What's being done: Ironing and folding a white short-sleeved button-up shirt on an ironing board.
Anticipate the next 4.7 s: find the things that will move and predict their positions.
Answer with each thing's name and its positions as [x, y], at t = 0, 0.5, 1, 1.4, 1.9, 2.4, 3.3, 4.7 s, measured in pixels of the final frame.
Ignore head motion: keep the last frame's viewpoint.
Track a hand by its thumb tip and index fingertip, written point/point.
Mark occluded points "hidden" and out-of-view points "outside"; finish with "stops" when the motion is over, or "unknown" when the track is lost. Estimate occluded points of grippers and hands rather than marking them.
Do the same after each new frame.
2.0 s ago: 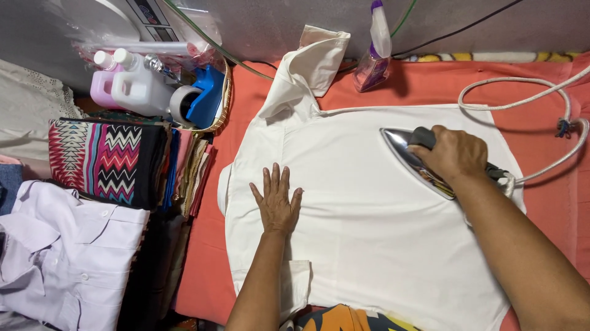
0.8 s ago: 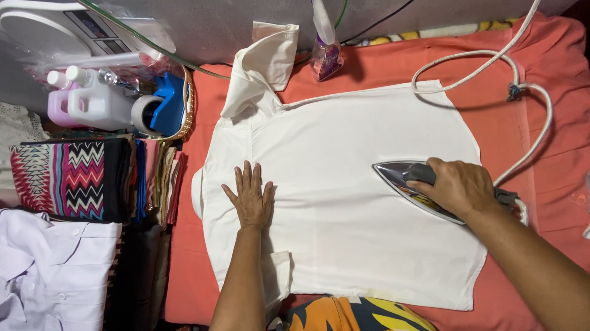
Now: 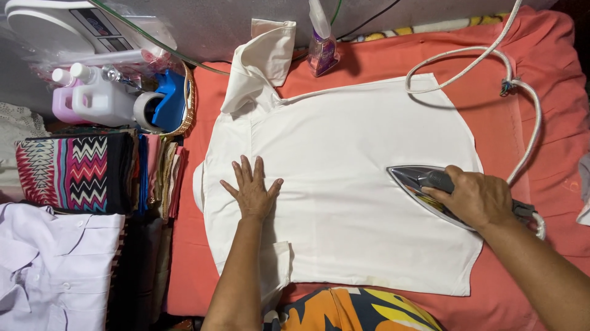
grey electric iron: [446, 196] [455, 216] [447, 217] [414, 225] [392, 266] [357, 247] [296, 252] [307, 244]
left hand: [283, 181]/[258, 158] [311, 222]/[284, 185] [310, 225]/[283, 186] [303, 264]/[283, 215] [297, 276]/[286, 222] [295, 278]/[270, 224] [220, 247]/[217, 242] [225, 259]/[206, 237]
right hand: [424, 192]/[451, 176] [438, 222]/[459, 205] [426, 222]/[451, 208] [390, 233]/[412, 215] [372, 277]/[388, 260] [336, 257]/[351, 241] [277, 263]/[284, 246] [285, 244]/[305, 234]

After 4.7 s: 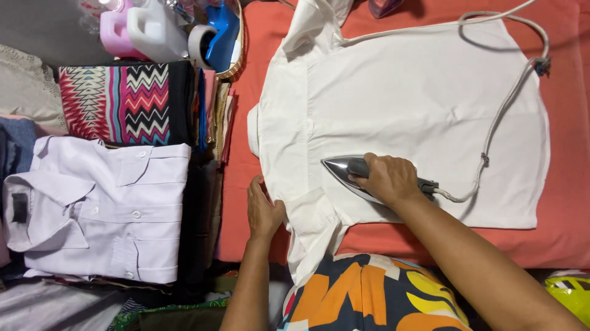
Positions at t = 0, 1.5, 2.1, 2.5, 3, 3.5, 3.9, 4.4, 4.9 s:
grey electric iron: [373, 179] [457, 209] [402, 214] [395, 222] [489, 214] [557, 192] [572, 178] [509, 175] [503, 190]
white button-up shirt: [392, 125] [406, 110] [400, 108] [399, 110] [399, 110] [404, 115] [426, 124] [408, 127] [408, 127]
left hand: [276, 200]/[260, 176] [382, 177]/[380, 175] [334, 177]/[334, 170] [279, 210]/[259, 195] [277, 201]/[259, 188] [421, 177]/[415, 161] [456, 230]/[464, 224] [411, 215]/[424, 184] [401, 221]/[402, 179]
right hand: [350, 179]/[369, 171] [428, 208]/[449, 199] [379, 222]/[386, 210] [368, 235]/[379, 224] [469, 201]/[499, 199] [556, 168]/[589, 177] [573, 153]/outside [494, 165]/[523, 159] [484, 186]/[509, 180]

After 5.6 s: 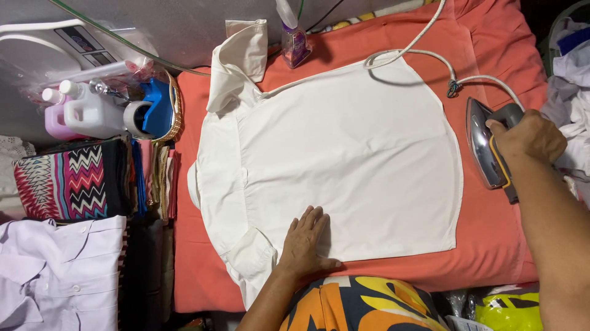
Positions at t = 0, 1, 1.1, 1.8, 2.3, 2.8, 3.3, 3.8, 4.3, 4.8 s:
white button-up shirt: [324, 165] [318, 149] [319, 145] [324, 142] [323, 143] [324, 147] [319, 146] [310, 152] [303, 152] [301, 147]
left hand: [338, 268]/[327, 215] [262, 240]/[257, 225] [261, 212]/[257, 200] [231, 204]/[233, 202] [215, 202]/[211, 209] [221, 209]/[216, 211] [212, 205]/[211, 205] [218, 208]/[205, 196] [241, 201]/[226, 181] [241, 199]/[208, 183]
right hand: [489, 128]/[522, 130] [420, 196]/[414, 192] [426, 179]/[416, 172] [419, 152]/[427, 146] [432, 173]/[448, 155] [416, 168]/[418, 158] [408, 156]/[413, 157] [329, 170]/[335, 154] [261, 133]/[264, 126] [322, 124]/[311, 118]

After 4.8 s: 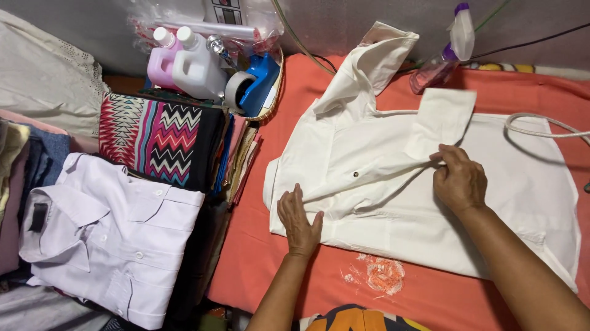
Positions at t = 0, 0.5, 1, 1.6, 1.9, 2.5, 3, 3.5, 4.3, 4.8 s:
white button-up shirt: [410, 184] [418, 189] [417, 190] [427, 189] [431, 189] [431, 189] [431, 220] [436, 219] [424, 220] [430, 222]
left hand: [322, 213]/[297, 185] [306, 206]/[310, 203] [318, 210]/[306, 202] [305, 215]/[304, 216] [306, 219]/[311, 211] [326, 232]/[348, 212] [330, 272]/[345, 250] [386, 237]/[380, 205] [326, 133]/[317, 129] [326, 141]/[329, 140]
right hand: [447, 170]/[436, 159] [425, 135]/[419, 130] [475, 98]/[479, 93] [500, 269]/[498, 262] [506, 276]/[500, 264] [512, 270]/[494, 245] [515, 312]/[497, 282] [440, 256]/[447, 221] [499, 155]/[491, 147] [516, 165]/[517, 160]

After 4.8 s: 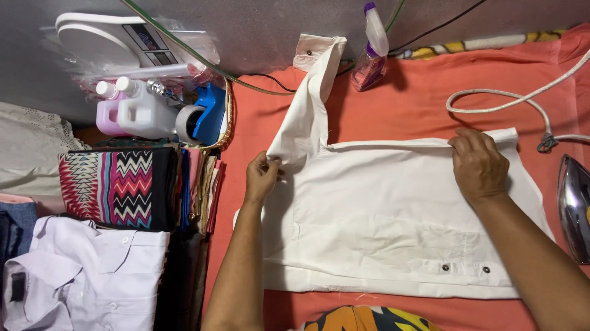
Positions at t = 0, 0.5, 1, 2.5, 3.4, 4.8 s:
white button-up shirt: [387, 219] [396, 234] [392, 240] [370, 239] [381, 244] [388, 232]
left hand: [278, 160]/[280, 158] [276, 226]/[277, 225] [276, 226]/[274, 218] [267, 209]/[274, 203] [295, 240]/[296, 234] [277, 199]/[275, 196]
right hand: [455, 148]/[454, 143] [473, 226]/[462, 211] [477, 242]/[467, 228] [324, 168]/[309, 163] [393, 237]/[385, 225] [498, 180]/[497, 177]

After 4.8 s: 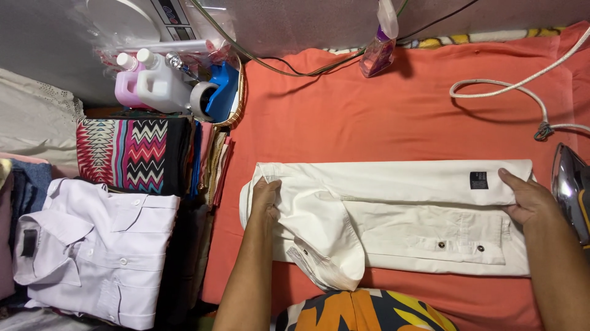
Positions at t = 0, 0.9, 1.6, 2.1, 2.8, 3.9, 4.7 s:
left hand: [282, 181]/[281, 178] [290, 187]/[292, 169] [283, 201]/[295, 199] [281, 189]/[292, 192] [283, 196]/[290, 198] [303, 159]/[307, 156] [303, 158]/[304, 154]
right hand: [499, 171]/[498, 170] [449, 181]/[456, 170] [371, 223]/[376, 205] [368, 247]/[370, 215] [416, 274]/[422, 255] [371, 214]/[366, 215] [341, 212]/[336, 224]

